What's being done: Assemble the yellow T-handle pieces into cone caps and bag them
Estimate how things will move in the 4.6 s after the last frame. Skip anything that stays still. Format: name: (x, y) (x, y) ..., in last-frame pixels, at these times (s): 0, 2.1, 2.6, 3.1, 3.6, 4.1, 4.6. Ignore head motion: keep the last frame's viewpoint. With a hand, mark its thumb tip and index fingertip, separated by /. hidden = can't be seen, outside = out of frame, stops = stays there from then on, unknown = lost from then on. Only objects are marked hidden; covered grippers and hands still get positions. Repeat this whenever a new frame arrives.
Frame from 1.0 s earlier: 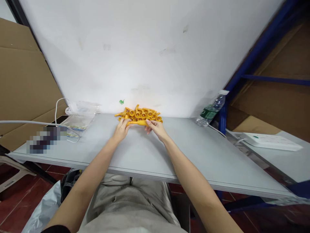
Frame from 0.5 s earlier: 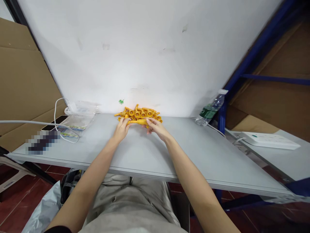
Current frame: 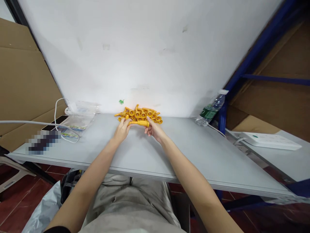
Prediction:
pile of yellow T-handle cone pieces: (140, 115) (149, 117) (153, 116) (152, 117) (153, 119) stops
clear plastic bag with blue header: (78, 122) (78, 122) (78, 122) (78, 122) (78, 121) (79, 118) (97, 120)
right hand: (146, 116)/(145, 125) (155, 117)/(155, 113) (161, 119)/(161, 114) (158, 119)/(159, 114) stops

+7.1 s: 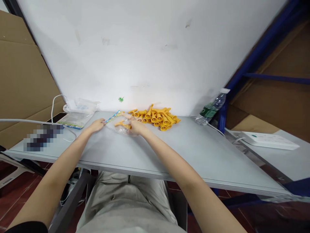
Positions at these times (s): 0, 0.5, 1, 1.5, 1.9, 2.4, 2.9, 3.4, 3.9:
clear plastic bag with blue header: (119, 124) (119, 123) (116, 122) (112, 123) stops
yellow T-handle cone piece: (124, 126) (121, 126) (112, 125) (109, 126) stops
yellow T-handle cone piece: hidden hidden hidden hidden hidden (175, 119) (176, 120) (180, 99) (141, 122)
right hand: (129, 131)/(130, 128) (124, 132)/(126, 131) (115, 129)/(117, 126) (112, 130)/(112, 127) (129, 120)/(129, 118) (183, 109)/(182, 109) (175, 122)/(176, 120) (182, 108)/(185, 103) (148, 126)/(147, 121)

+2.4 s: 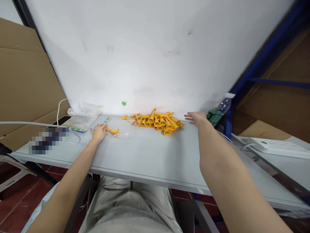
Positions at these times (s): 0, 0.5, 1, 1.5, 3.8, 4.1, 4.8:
yellow T-handle cone piece: (179, 124) (179, 124) (183, 104) (144, 127) (116, 125) (117, 125) (113, 123)
right hand: (187, 114)/(186, 113) (178, 127)/(179, 125) (186, 113)/(188, 107) (151, 130)/(150, 125) (119, 136)/(119, 131) (118, 137)/(117, 134) (132, 121)/(129, 122)

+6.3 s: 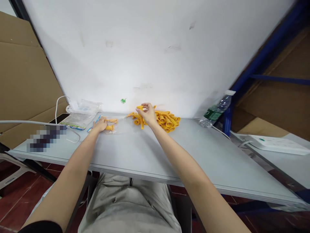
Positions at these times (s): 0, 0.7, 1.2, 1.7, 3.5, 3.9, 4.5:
yellow T-handle cone piece: (142, 108) (134, 128) (130, 123) (128, 123) hidden hidden (122, 123)
left hand: (105, 121)/(106, 118) (107, 122)/(108, 119) (109, 123)/(113, 120) (110, 123)/(113, 121) (110, 121)/(109, 117) stops
right hand: (137, 109)/(140, 104) (141, 132)/(140, 132) (138, 127)/(137, 128) (133, 127)/(132, 124) unknown

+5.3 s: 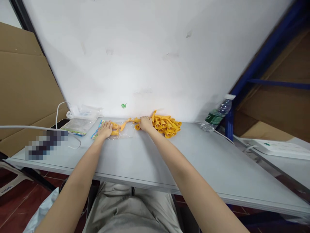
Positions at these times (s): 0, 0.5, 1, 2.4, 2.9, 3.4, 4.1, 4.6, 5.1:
yellow T-handle cone piece: (114, 133) (115, 133) (114, 134) (117, 136) stops
yellow T-handle cone piece: hidden (143, 120) (149, 113) (135, 134) (131, 133) (128, 132) (125, 134) hidden hidden
left hand: (111, 124)/(110, 121) (111, 125)/(110, 121) (112, 125)/(110, 121) (115, 128)/(114, 124) (115, 128)/(114, 124) (115, 125)/(116, 124) (118, 127)/(117, 126) (110, 123)/(113, 123) (111, 126)/(112, 122)
right hand: (140, 122)/(139, 120) (139, 121)/(139, 119) (144, 110)/(147, 106) (143, 135)/(142, 137) unknown

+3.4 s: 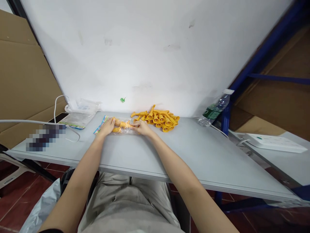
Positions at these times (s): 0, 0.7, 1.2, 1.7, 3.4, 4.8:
yellow T-handle cone piece: hidden hidden hidden (141, 117) hidden (128, 129)
left hand: (114, 119)/(114, 118) (117, 121)/(115, 120) (109, 117)/(111, 117) (110, 120)/(111, 116) (107, 120)/(109, 117) (116, 120)/(113, 118)

